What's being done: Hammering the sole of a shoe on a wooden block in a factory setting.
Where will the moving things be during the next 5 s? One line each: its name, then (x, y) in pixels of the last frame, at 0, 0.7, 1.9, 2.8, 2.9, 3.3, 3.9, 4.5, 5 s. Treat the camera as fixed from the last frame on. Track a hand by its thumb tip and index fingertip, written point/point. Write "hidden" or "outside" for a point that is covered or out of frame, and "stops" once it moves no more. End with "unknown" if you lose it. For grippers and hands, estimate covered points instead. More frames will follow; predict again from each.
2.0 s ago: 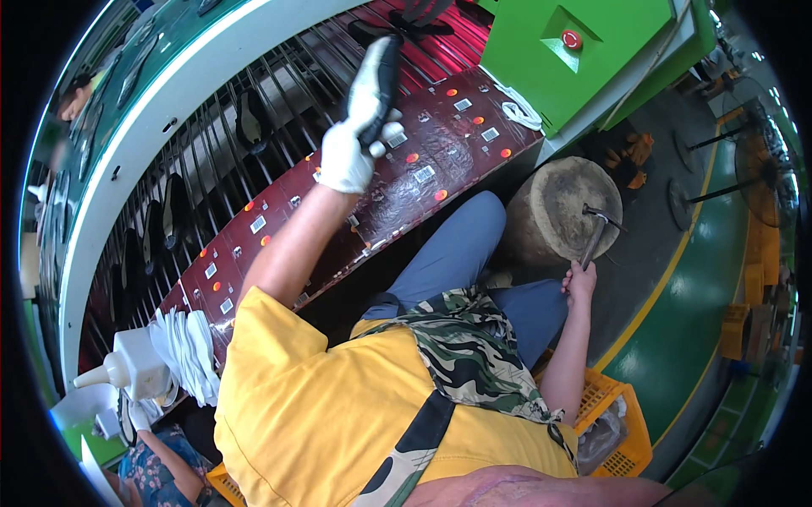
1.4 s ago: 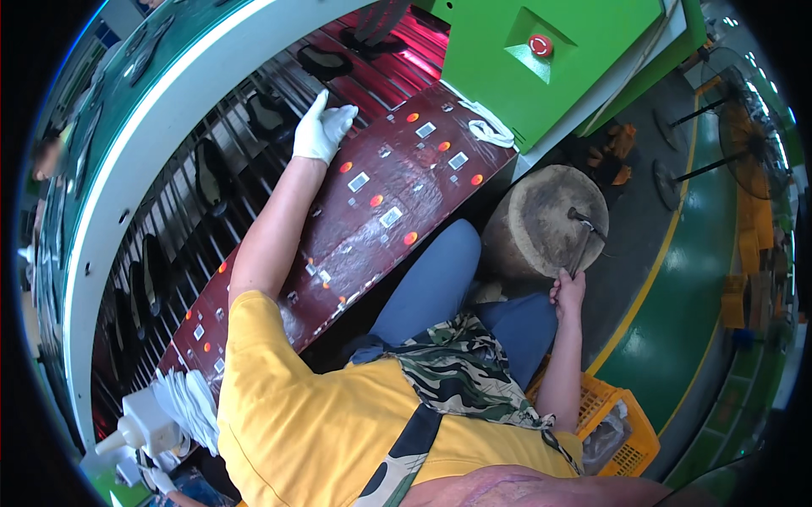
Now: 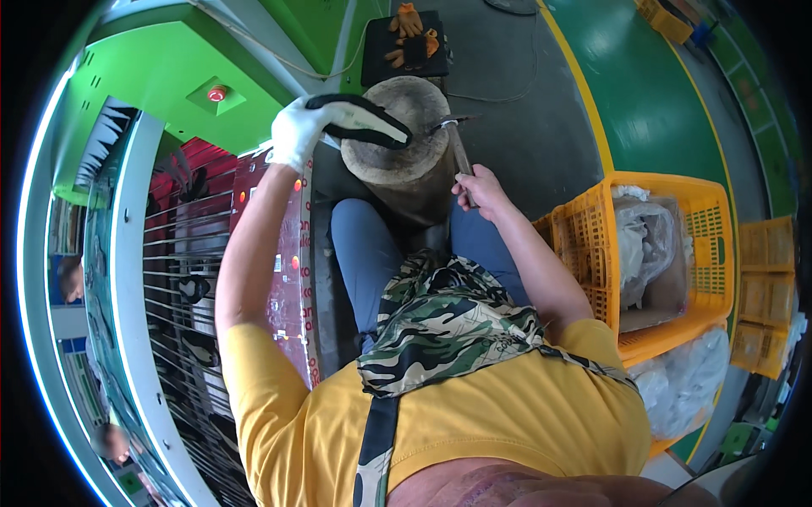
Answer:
hammer with wooden handle: (458, 150) (408, 48) (447, 129) (481, 51) (474, 58) (490, 50) (469, 34) (445, 106) (433, 148)
black shoe with white sole: (359, 119) (375, 109) (375, 93) (401, 215) (405, 212) stops
left hand: (338, 113)/(331, 108) (381, 89)/(382, 66) (391, 97)/(369, 78) (400, 190)/(411, 190) (402, 188)/(412, 189) (402, 187)/(416, 188) (406, 187)/(420, 188) stops
right hand: (457, 173)/(461, 176) (440, 94)/(450, 77) (458, 156)/(468, 150) (455, 42)/(463, 33) (446, 94)/(457, 84) (457, 20)/(466, 19) (433, 62)/(447, 63) (459, 142)/(470, 137) (456, 171)/(468, 164)

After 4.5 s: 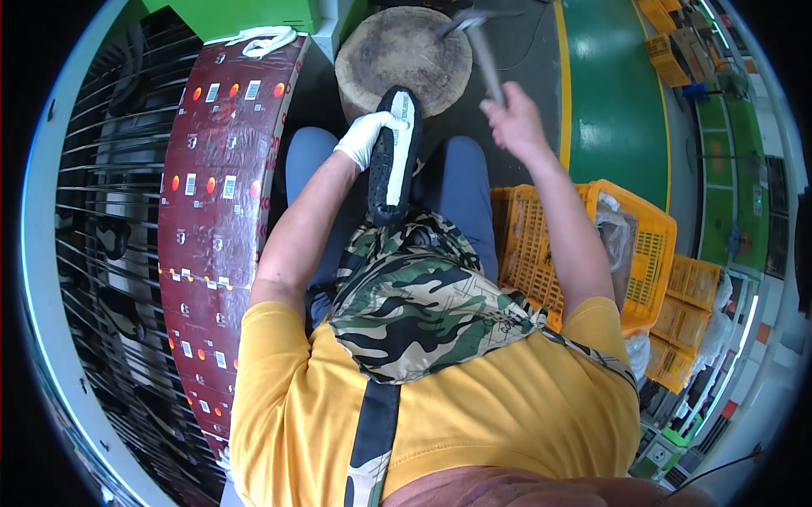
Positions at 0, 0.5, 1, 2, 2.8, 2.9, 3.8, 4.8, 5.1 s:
hammer with wooden handle: (485, 57) (446, 91) (498, 44) (505, 61) (500, 37) (462, 52) (504, 26) (468, 86) (469, 80)
black shoe with white sole: (395, 152) (396, 150) (364, 60) (387, 76) (384, 84) (384, 79) (382, 84) (392, 80) (348, 114)
left hand: (404, 123)/(406, 126) (403, 121)/(407, 124) (355, 62)/(339, 48) (350, 105)/(355, 83) (351, 122)/(354, 103) (353, 120)/(356, 100) (359, 119)/(363, 106) (388, 97)/(404, 98) (338, 142)/(368, 129)
right hand: (486, 98)/(496, 97) (462, 123)/(476, 120) (482, 96)/(494, 96) (496, 98)/(504, 102) (491, 77)/(504, 75) (469, 94)/(481, 87) (484, 76)/(500, 69) (455, 117)/(464, 119) (459, 113)/(466, 114)

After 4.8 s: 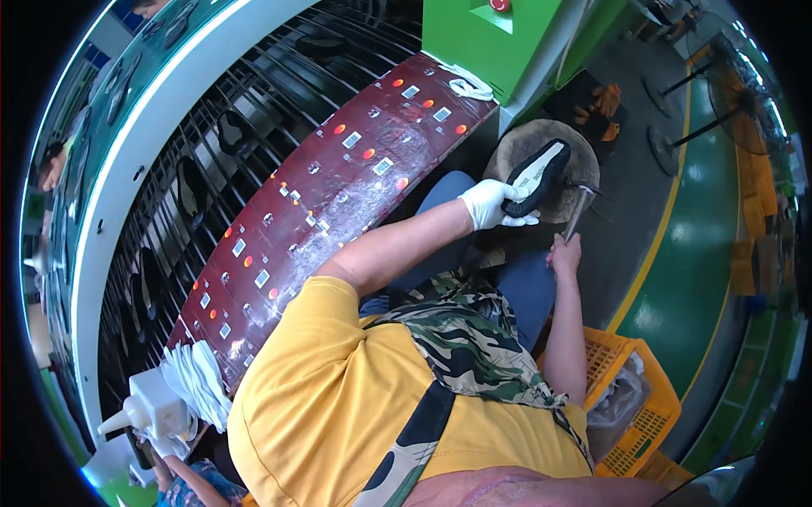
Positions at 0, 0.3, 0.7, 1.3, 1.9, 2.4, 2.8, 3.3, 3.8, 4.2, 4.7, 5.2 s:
hammer with wooden handle: (577, 213) (580, 209) (579, 212) (579, 217) (572, 211) (568, 231) (642, 185) (668, 156) (632, 150) (656, 165) (582, 210) (571, 207)
black shoe with white sole: (535, 176) (506, 176) (307, 87) (291, 88) stops
black shoe with white sole: (322, 44) (322, 44) (322, 44) (322, 44) (391, 74) (540, 147) (567, 148) (569, 149) (574, 150) (574, 139) (507, 231) (504, 235)
left hand: (526, 186)/(534, 194) (490, 191)/(508, 198) (316, 97)/(326, 91) (322, 43)/(324, 53) (384, 101)/(393, 97) (528, 131)/(523, 127) (583, 140)/(587, 119) (581, 139)/(590, 126) (585, 143)/(592, 129) (581, 151)/(578, 118) (523, 214)/(521, 216) (520, 212)/(520, 217)
right hand: (556, 233)/(561, 238) (560, 231)/(565, 235) (559, 233)/(564, 237) (555, 238)/(559, 241) (548, 229)/(551, 233) (548, 242)/(547, 245) (619, 217)/(622, 219) (637, 193)/(645, 194) (632, 197)/(643, 184) (635, 190)/(641, 189) (567, 235)/(568, 239) (563, 235)/(568, 235)

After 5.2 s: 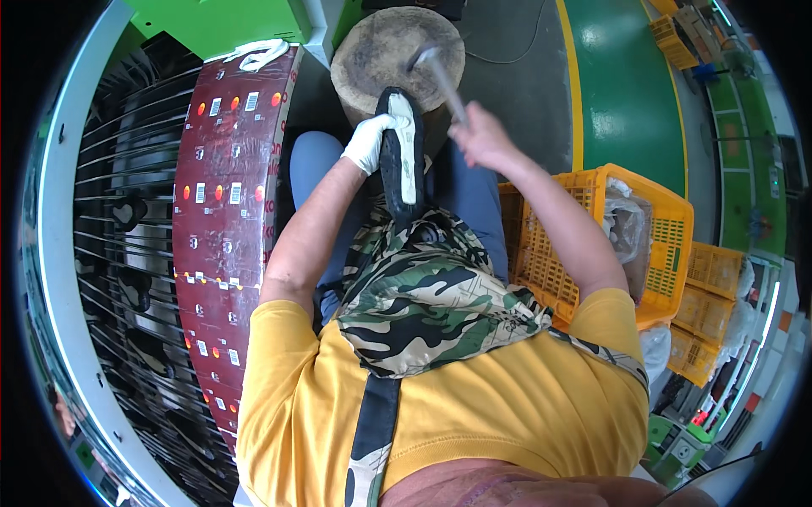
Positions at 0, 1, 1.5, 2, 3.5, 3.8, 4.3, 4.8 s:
hammer with wooden handle: (445, 84) (430, 82) (432, 81) (448, 76) (435, 88) (474, 80) (440, 71) (443, 87)
black shoe with white sole: (402, 153) (401, 155) (403, 154) (403, 154) (396, 156) (388, 128) (360, 73) (367, 96)
left hand: (401, 121)/(407, 123) (403, 122)/(415, 126) (404, 121)/(416, 126) (405, 123)/(410, 127) (398, 122)/(405, 125) (378, 91)/(388, 84) (349, 77)/(336, 67) (309, 105)/(331, 100)
right hand: (456, 116)/(462, 113) (449, 124)/(459, 122) (453, 120)/(465, 124) (470, 110)/(478, 110) (456, 128)/(470, 121) (487, 110)/(498, 107) (450, 123)/(466, 120) (458, 134)/(471, 129)

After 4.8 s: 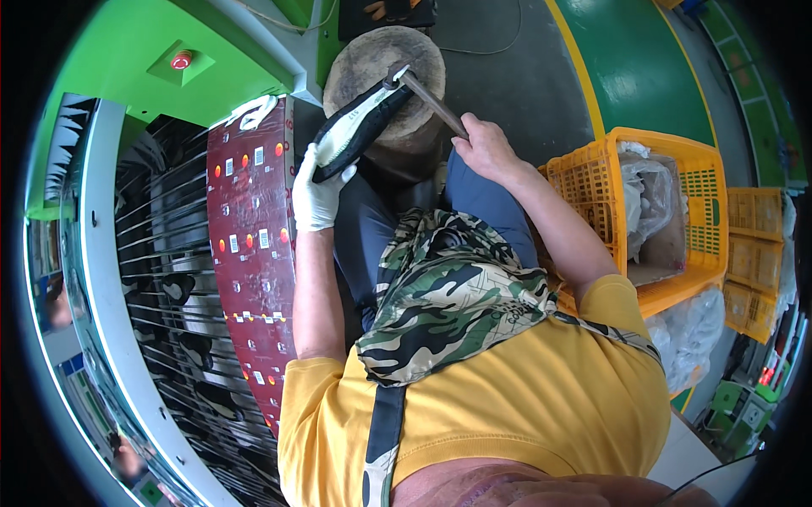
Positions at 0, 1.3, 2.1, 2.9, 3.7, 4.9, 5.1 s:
hammer with wooden handle: (429, 98) (427, 46) (433, 72) (428, 73) (454, 91) (447, 94) (446, 97)
black shoe with white sole: (359, 125) (361, 125) (365, 123) (347, 129) (179, 234) (168, 245) (168, 245)
left hand: (308, 147)/(330, 137) (347, 163)/(357, 152) (353, 154)/(366, 143) (354, 161)/(366, 155) (184, 243)/(191, 223) (203, 200)/(207, 195) (204, 195)/(209, 193)
right hand: (456, 138)/(468, 131) (437, 95)/(453, 87) (440, 120)/(446, 114) (440, 126)/(450, 118) (453, 124)/(459, 126) (450, 125)/(459, 126) (444, 125)/(451, 127)

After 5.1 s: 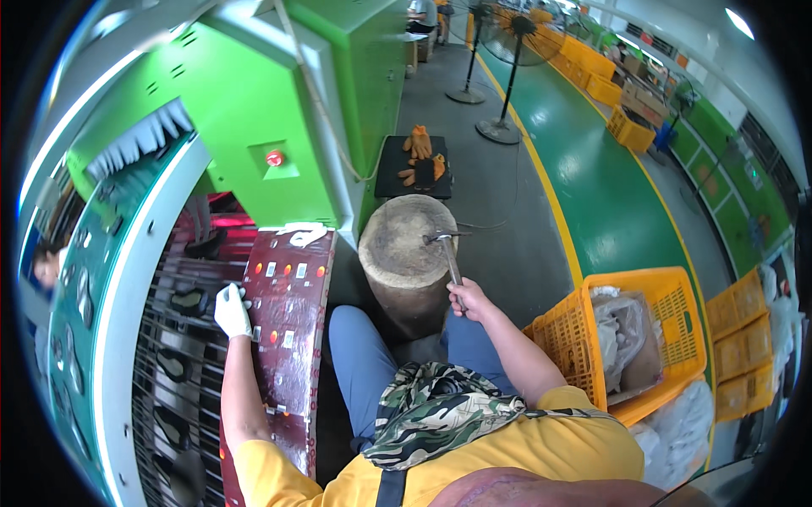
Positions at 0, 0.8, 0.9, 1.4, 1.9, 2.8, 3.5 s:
black shoe with white sole: (206, 245) (206, 245) (206, 245) (206, 245) (202, 254) (360, 289) (401, 229)
left hand: (232, 284)/(236, 286) (244, 281)/(241, 279) (243, 284)/(237, 281) (213, 241)/(221, 255) (216, 251)/(215, 249) (343, 300)/(353, 303) (390, 213)/(382, 200)

